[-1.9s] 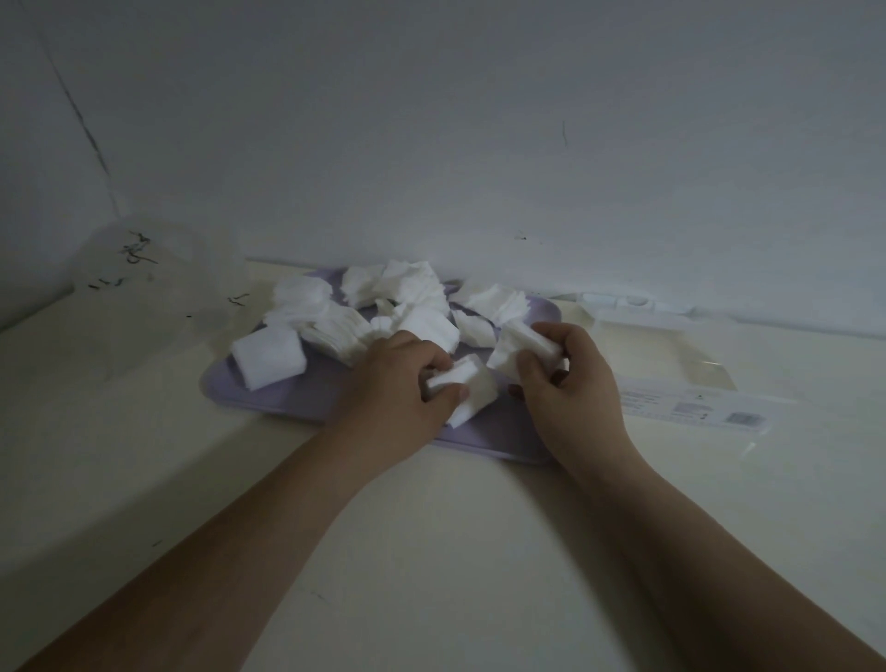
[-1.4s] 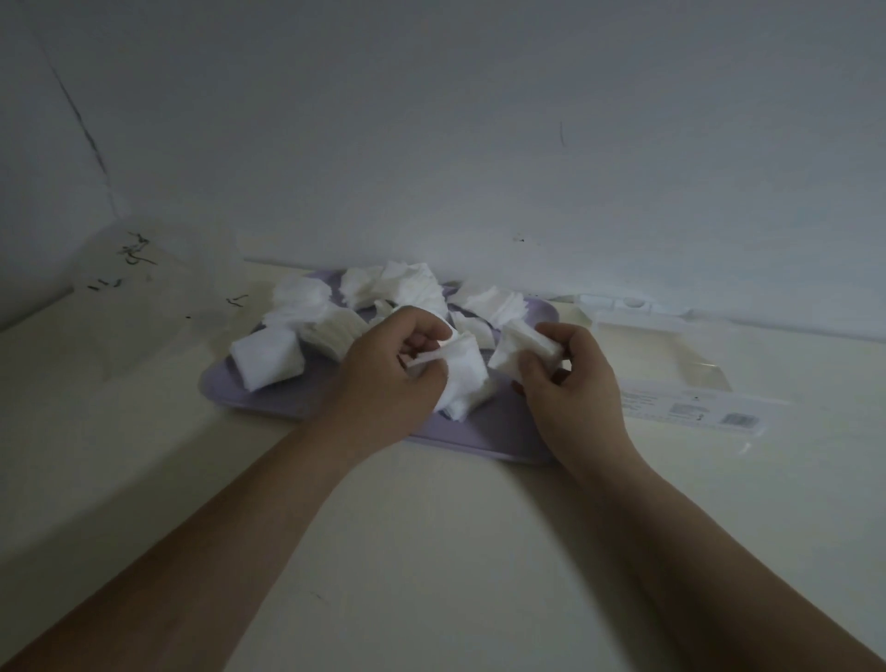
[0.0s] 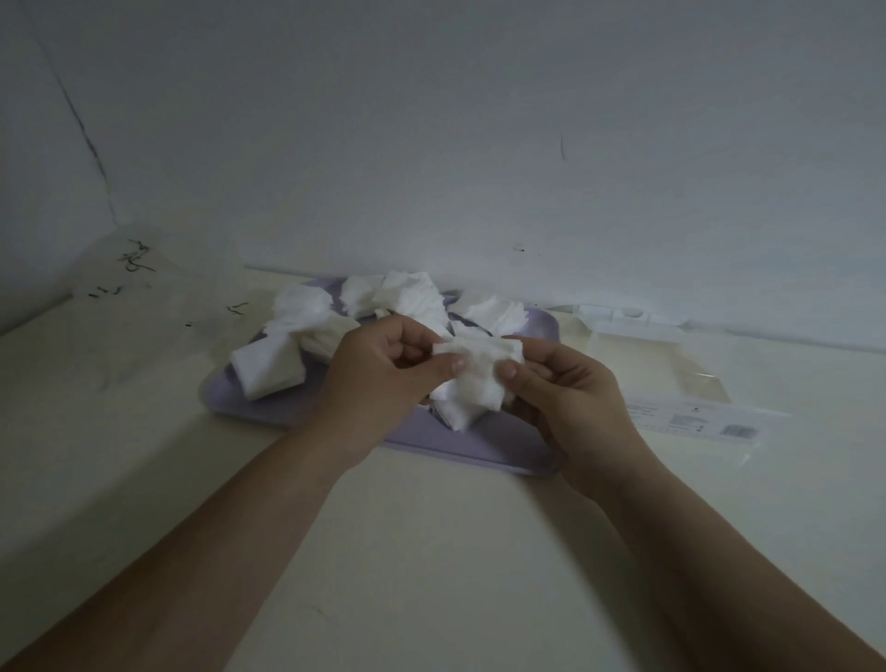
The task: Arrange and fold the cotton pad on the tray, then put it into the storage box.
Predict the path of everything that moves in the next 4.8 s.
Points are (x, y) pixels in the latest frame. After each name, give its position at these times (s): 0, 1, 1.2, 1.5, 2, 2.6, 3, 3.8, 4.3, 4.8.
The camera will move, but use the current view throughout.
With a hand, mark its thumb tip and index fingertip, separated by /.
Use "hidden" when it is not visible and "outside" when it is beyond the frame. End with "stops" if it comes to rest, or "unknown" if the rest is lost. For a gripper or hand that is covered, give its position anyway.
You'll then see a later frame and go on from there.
stack of white cotton pads: (482, 371) (488, 381) (488, 377) (491, 386) (477, 380) (453, 394) (452, 397) (457, 397) (460, 396) (470, 388)
left hand: (460, 364)/(442, 355) (478, 375)/(457, 352) (474, 376)/(455, 358) (485, 384)/(459, 363) (478, 402)/(462, 350) (454, 410)/(445, 378) (437, 414)/(441, 378) (455, 399)/(456, 377) (442, 363)/(451, 370) (452, 398)/(458, 361)
right hand: (505, 371)/(498, 350) (509, 361)/(501, 354) (520, 358)/(508, 354) (514, 363)/(503, 355) (486, 399)/(487, 364) (484, 414)/(479, 372) (489, 416)/(467, 362) (452, 427)/(459, 351) (443, 434)/(450, 350) (447, 416)/(463, 347)

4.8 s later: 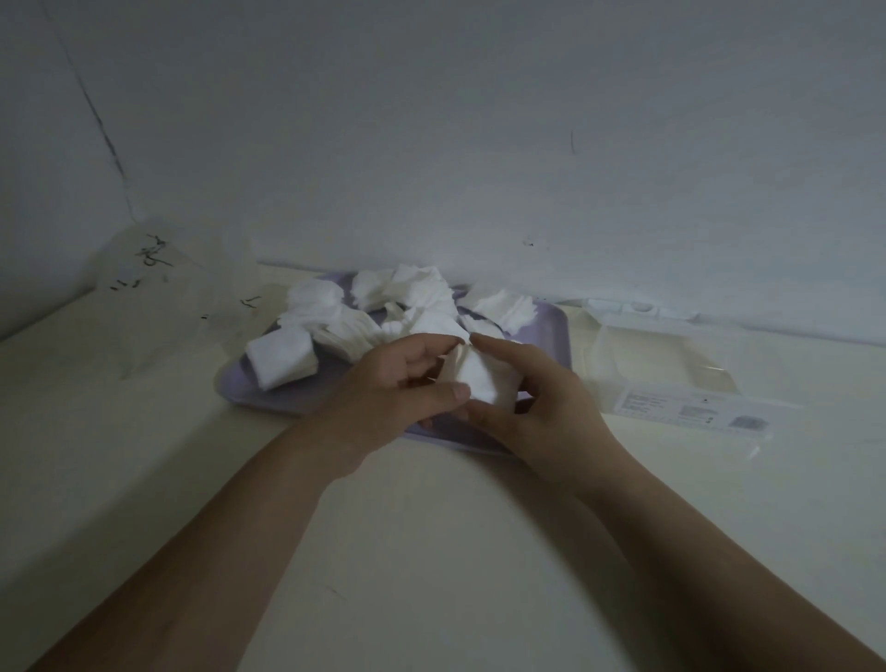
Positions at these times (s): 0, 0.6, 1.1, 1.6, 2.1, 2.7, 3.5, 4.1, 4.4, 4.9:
stack of white cotton pads: (480, 378) (489, 378) (490, 387) (499, 378) (498, 379) (479, 385) (477, 378) (528, 328) (606, 318) (636, 350)
left hand: (462, 387)/(468, 352) (452, 381)/(452, 355) (469, 378)/(472, 364) (464, 369)/(470, 368) (463, 372)/(467, 361) (478, 399)/(461, 391) (481, 377)/(471, 371) (564, 350)/(540, 331) (646, 369)/(624, 280) (626, 363)/(634, 356)
right hand: (458, 405)/(473, 337) (488, 385)/(492, 341) (478, 398)/(483, 377) (479, 383)/(480, 360) (477, 388)/(480, 360) (501, 394)/(495, 359) (488, 386)/(476, 352) (530, 333)/(527, 332) (637, 307)/(636, 321) (641, 343)/(689, 354)

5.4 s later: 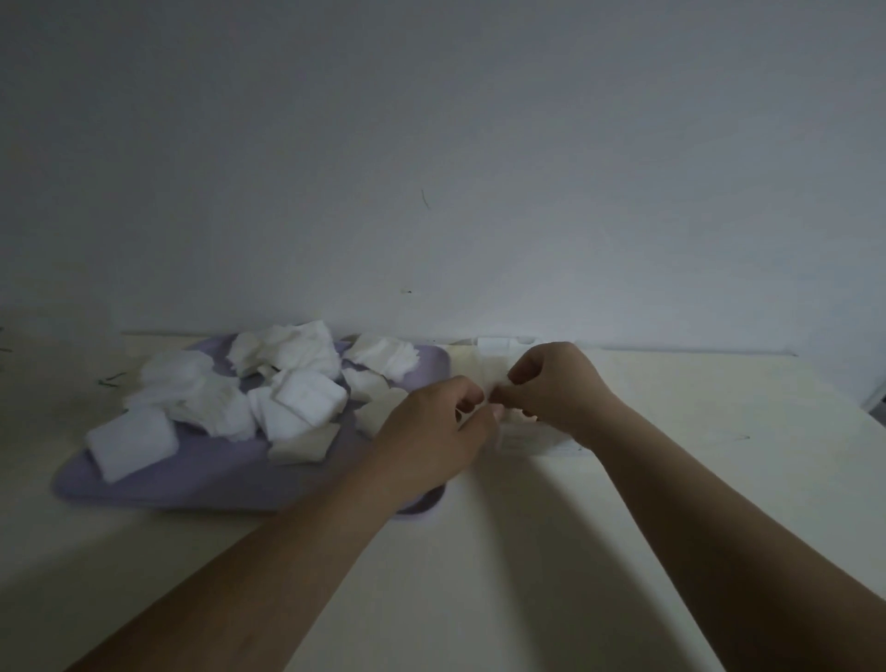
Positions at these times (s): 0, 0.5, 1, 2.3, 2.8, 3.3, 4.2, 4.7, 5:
stack of white cotton pads: (379, 413) (409, 409) (376, 446) (375, 433) (367, 438) (360, 440) (367, 443) (361, 440) (358, 444)
left hand: (497, 406)/(485, 405) (409, 404)/(421, 397) (351, 452)/(343, 469) (349, 460)/(356, 421) (356, 458)/(353, 435) (356, 459)/(356, 428) (342, 435)/(365, 428) (353, 453)/(364, 433) (359, 467)/(356, 432)
right hand: (493, 398)/(519, 398) (563, 387)/(526, 366) (404, 433)/(397, 410) (381, 421)/(374, 424) (371, 452)/(374, 395) (387, 434)/(379, 424) (410, 438)/(376, 408) (380, 447)/(368, 418) (389, 447)/(375, 419)

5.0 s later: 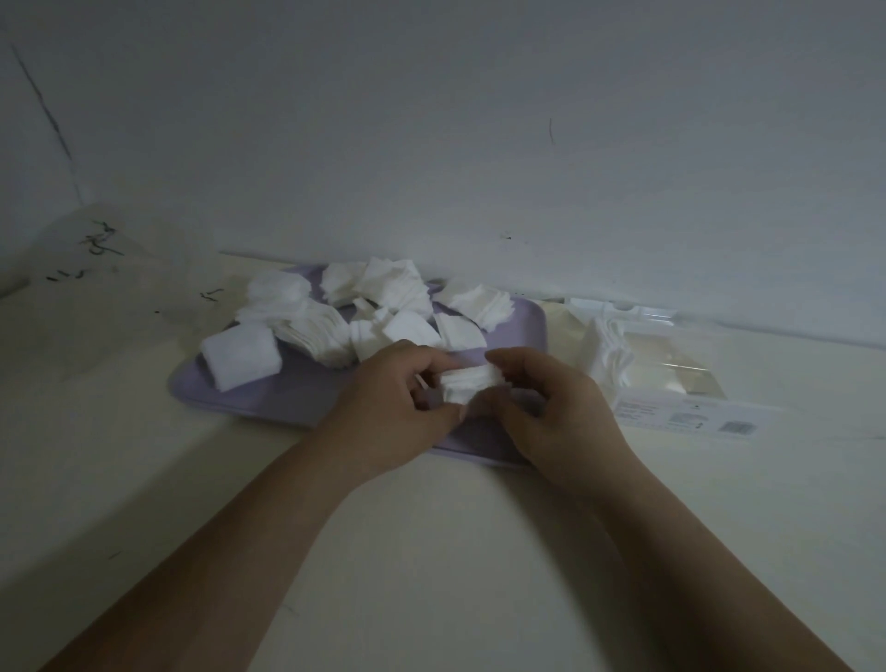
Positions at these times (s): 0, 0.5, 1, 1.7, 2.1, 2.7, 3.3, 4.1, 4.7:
stack of white cotton pads: (472, 385) (466, 385) (478, 390) (474, 388) (481, 387) (541, 352) (522, 354) (484, 373) (488, 360)
white cotton pad: (460, 333) (460, 333) (460, 333) (460, 333) (460, 333) (485, 366) (438, 412) (468, 393) (471, 393)
left hand: (470, 408)/(477, 372) (457, 393)/(470, 378) (476, 408)/(490, 386) (497, 423)/(487, 351) (499, 420)/(495, 347) (457, 379)/(455, 391) (449, 420)/(429, 401) (461, 388)/(458, 369) (462, 398)/(454, 381)
right hand: (497, 393)/(486, 362) (496, 410)/(482, 342) (505, 420)/(496, 316) (493, 382)/(508, 343) (486, 382)/(478, 387) (551, 353)/(546, 348) (525, 357)/(523, 358) (493, 376)/(475, 367) (511, 386)/(482, 357)

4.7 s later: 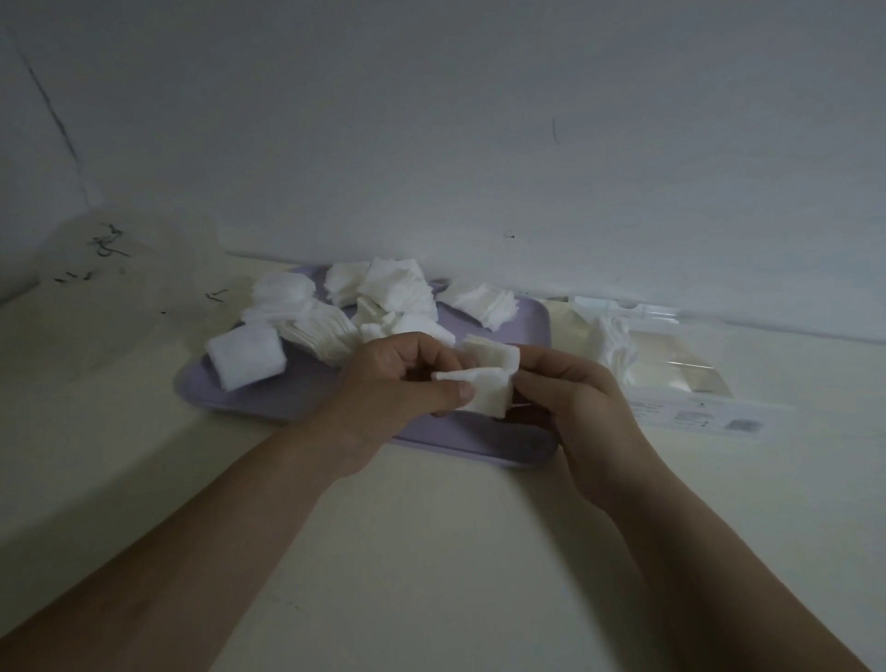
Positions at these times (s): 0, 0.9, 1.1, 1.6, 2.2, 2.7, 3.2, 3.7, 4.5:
stack of white cotton pads: (491, 359) (512, 362) (493, 368) (486, 368) (485, 368) (490, 369) (505, 361) (487, 377) (476, 383)
white cotton pad: (475, 392) (468, 424) (468, 424) (468, 424) (468, 424) (468, 424) (467, 423) (476, 395) hidden
left hand: (466, 397)/(458, 380) (487, 393)/(466, 377) (473, 365)/(450, 392) (453, 353)/(451, 383) (452, 355)/(458, 379) (450, 357)/(458, 381) (477, 406)/(472, 373) (462, 388)/(461, 366) (463, 403)/(459, 382)
right hand: (515, 385)/(485, 356) (531, 361)/(514, 353) (517, 365)/(498, 354) (511, 361)/(522, 362) (508, 364)/(518, 369) (510, 367)/(524, 364) (515, 361)/(514, 364) (500, 373)/(485, 364) (491, 397)/(486, 370)

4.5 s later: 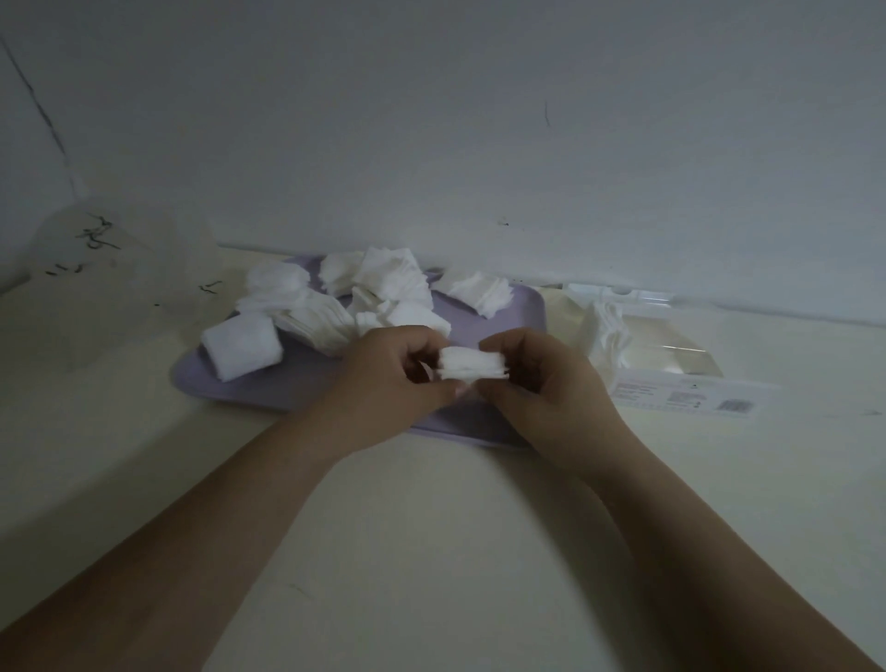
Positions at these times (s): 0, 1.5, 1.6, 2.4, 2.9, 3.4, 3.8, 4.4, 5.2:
stack of white cotton pads: (472, 369) (494, 359) (495, 359) (503, 350) (476, 369) (473, 369) (469, 367) (501, 359) (503, 353)
white cotton pad: (419, 319) (423, 332) (425, 329) (470, 358) (472, 371) hidden hidden hidden hidden
white cotton pad: hidden hidden hidden hidden hidden hidden (377, 342) (430, 369) (444, 339)
left hand: (460, 389)/(455, 368) (397, 355)/(422, 318) (405, 346)/(420, 318) (462, 358)/(460, 332) (463, 357)/(459, 348) (469, 391)/(459, 331) (467, 391)/(468, 370) (435, 383)/(435, 367) (465, 361)/(455, 328)
right hand: (487, 382)/(482, 355) (504, 353)/(516, 329) (502, 348)/(516, 324) (503, 355)/(507, 341) (498, 364)/(488, 354) (500, 388)/(490, 360) (493, 395)/(478, 338) (500, 364)/(517, 319) (502, 354)/(519, 316)

